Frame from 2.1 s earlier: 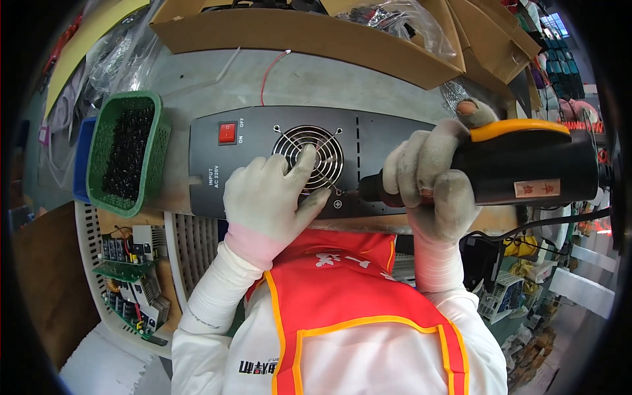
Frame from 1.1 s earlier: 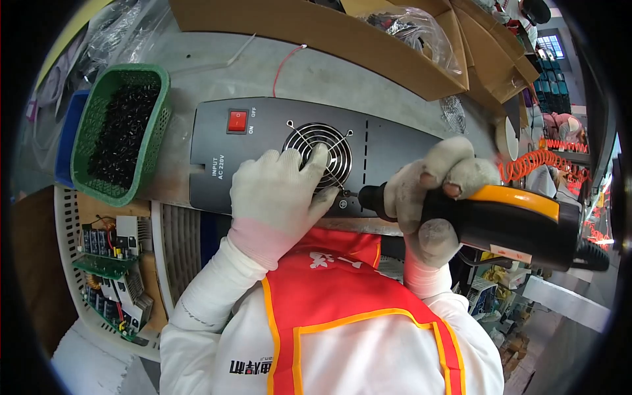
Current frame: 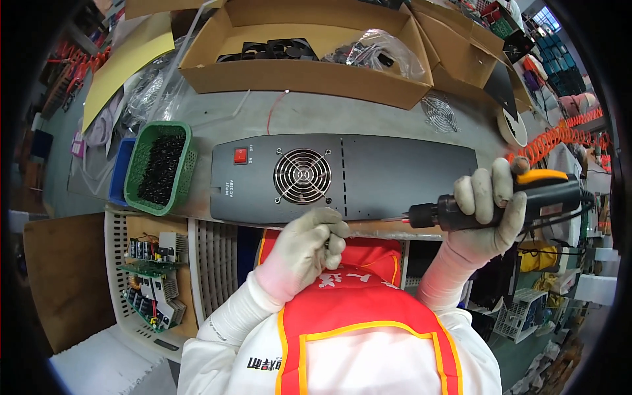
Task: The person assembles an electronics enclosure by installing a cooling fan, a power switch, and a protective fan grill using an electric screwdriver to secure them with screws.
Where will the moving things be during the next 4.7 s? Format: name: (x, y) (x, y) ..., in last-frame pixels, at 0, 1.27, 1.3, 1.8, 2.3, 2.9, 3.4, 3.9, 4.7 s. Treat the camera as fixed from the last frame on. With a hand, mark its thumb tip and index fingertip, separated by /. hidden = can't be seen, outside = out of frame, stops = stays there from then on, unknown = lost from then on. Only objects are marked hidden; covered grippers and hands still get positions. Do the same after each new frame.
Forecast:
black and orange electric screwdriver: (506, 202) (469, 208) (469, 207) (456, 192) (457, 171) (424, 95) (395, 93) (406, 77) (441, 205)
left hand: (325, 225)/(339, 218) (330, 227)/(341, 221) (329, 226)/(340, 220) (328, 210)/(342, 226) (324, 203)/(337, 198) (328, 216)/(307, 169) (331, 219)/(307, 171) (329, 213)/(305, 169) (289, 231)/(309, 234)
right hand: (523, 199)/(523, 157) (486, 211)/(482, 138) (483, 211)/(478, 138) (464, 208)/(457, 119) (488, 193)/(468, 124) (387, 88)/(393, 56) (343, 107)/(350, 77) (385, 87)/(385, 45) (459, 198)/(447, 149)

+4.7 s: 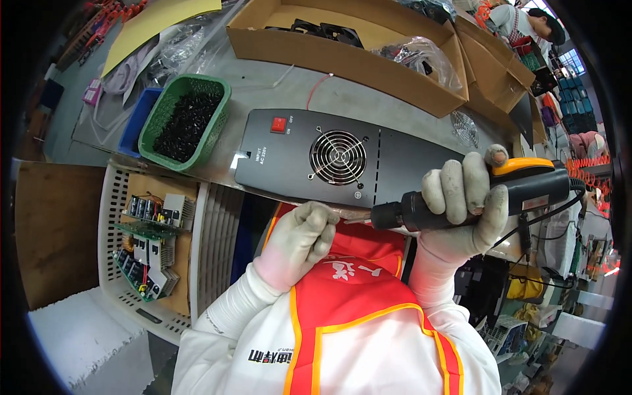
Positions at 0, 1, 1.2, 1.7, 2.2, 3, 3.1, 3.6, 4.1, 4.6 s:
black and orange electric screwdriver: (489, 197) (472, 180) (472, 162) (432, 76) (426, 73) (415, 85) (421, 85) (493, 191) (475, 195) (473, 192)
left hand: (321, 207)/(335, 215) (329, 187)/(343, 204) (332, 187)/(339, 200) (354, 218)/(345, 155) (352, 217)/(342, 164) (351, 218)/(342, 166) (351, 215)/(342, 163) (304, 209)/(318, 204) (319, 196)/(336, 208) (325, 196)/(338, 215)
right hand: (505, 194)/(499, 152) (461, 174)/(463, 126) (469, 148)/(459, 100) (368, 56)/(377, 28) (355, 53)/(363, 25) (329, 91)/(335, 68) (332, 84)/(336, 59) (492, 184)/(493, 139) (472, 199)/(468, 136) (463, 193)/(463, 132)

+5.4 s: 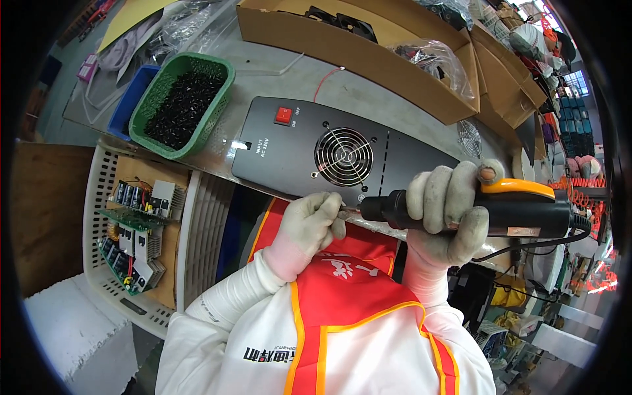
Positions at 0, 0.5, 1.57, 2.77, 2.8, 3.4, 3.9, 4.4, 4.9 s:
black and orange electric screwdriver: (482, 210) (439, 145) (468, 153) (502, 189) stops
silver pneumatic screwdriver with orange hose: hidden hidden hidden (511, 241) (510, 240) (529, 252) (539, 286) (530, 266) (538, 282)
left hand: (338, 198)/(347, 215) (333, 210)/(341, 184) (332, 206)/(339, 186) (330, 184)/(326, 170) (337, 185)/(333, 172) (335, 175)/(341, 171) (312, 107)/(323, 93) (178, 81)/(182, 69) (148, 109)/(146, 99)
right hand: (476, 214)/(484, 156) (395, 140)/(403, 87) (442, 195)/(457, 120) (508, 252)/(515, 243) (507, 256)/(513, 246) (520, 252)/(520, 251) (534, 298)/(549, 274) (527, 281)/(540, 252) (528, 291)/(549, 265)

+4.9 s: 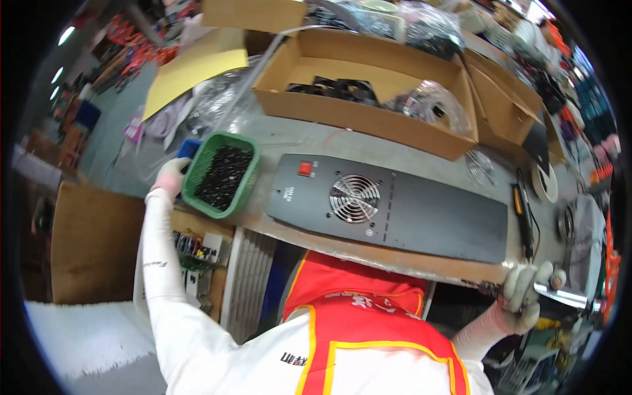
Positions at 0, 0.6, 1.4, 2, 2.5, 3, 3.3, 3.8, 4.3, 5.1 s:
silver pneumatic screwdriver with orange hose: (543, 297) (536, 287) (479, 273) (475, 262) (472, 270) (451, 224) (441, 220) (444, 217) (422, 231) (401, 231)
small black screw: hidden hidden (391, 264) (398, 264) (401, 260) (365, 233) (360, 227) (363, 226) (348, 222) (364, 211)
left hand: (194, 173)/(192, 164) (172, 163)/(173, 162) (380, 258)/(394, 263) (388, 259)/(396, 268) (394, 257)/(400, 261) (353, 247)/(356, 217) (355, 245)/(356, 214) (357, 246)/(355, 215) (357, 245)/(355, 214) (351, 233)/(356, 221)
right hand: (532, 308)/(556, 277) (531, 303)/(551, 254) (470, 284)/(499, 224) (458, 262)/(484, 210) (454, 269)/(482, 229) (413, 220)/(430, 192) (404, 219)/(420, 191) (408, 218)/(425, 190) (383, 242)/(391, 216) (389, 238)/(390, 242)

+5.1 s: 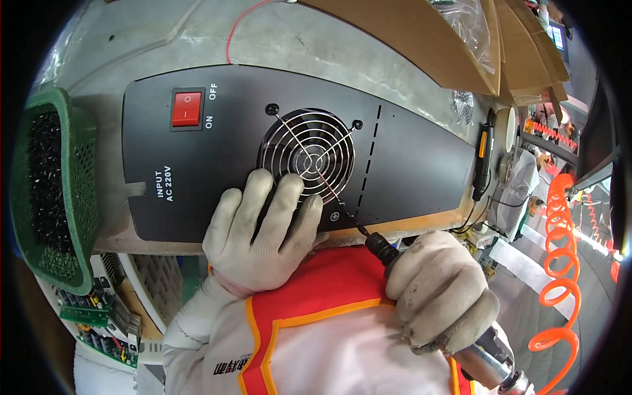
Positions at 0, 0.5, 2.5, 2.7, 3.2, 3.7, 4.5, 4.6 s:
dark metal panel with fan grill and red switch: (367, 161) (367, 161) (367, 161) (367, 161) (367, 161) (367, 161) (413, 169) (415, 171)
silver pneumatic screwdriver with orange hose: (459, 331) (466, 328) (460, 326) (465, 323) (473, 304) (481, 270) (550, 220) (533, 208)
small black screw: (349, 214) (347, 216) (344, 214) (344, 212) (337, 223) (335, 237) hidden hidden
right hand: (443, 344)/(438, 338) (447, 345)/(439, 338) (408, 360)/(427, 334) (427, 357)/(431, 334) (420, 342)/(446, 316) (478, 286)/(499, 244) (550, 213)/(545, 206) (530, 204)/(527, 204)

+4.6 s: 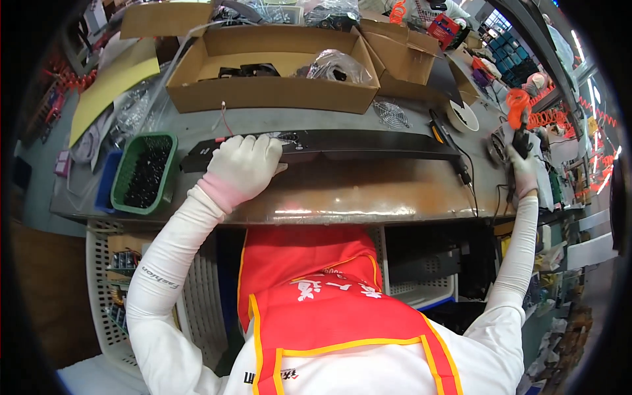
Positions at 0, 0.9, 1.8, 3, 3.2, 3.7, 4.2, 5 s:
dark metal panel with fan grill and red switch: (331, 148) (351, 155) (484, 144) hidden hidden hidden hidden hidden
silver pneumatic screwdriver with orange hose: (520, 146) (484, 174) (487, 182) stops
bare dark metal panel with fan cutout: hidden hidden hidden hidden hidden (459, 280) (457, 265) (437, 253)
left hand: (276, 166)/(271, 147) (249, 161)/(270, 143) (487, 54)/(513, 42) (332, 212)/(354, 200) (339, 224)/(370, 223) (387, 233)/(403, 246) (398, 239)/(411, 252) (411, 246)/(417, 244)
right hand: (509, 143)/(511, 148) (476, 174)/(487, 174) (519, 209)/(497, 194) (477, 99)/(478, 103) (514, 199)/(514, 202) (418, 349)/(414, 350) (430, 275)/(432, 281) (429, 274)/(428, 275)

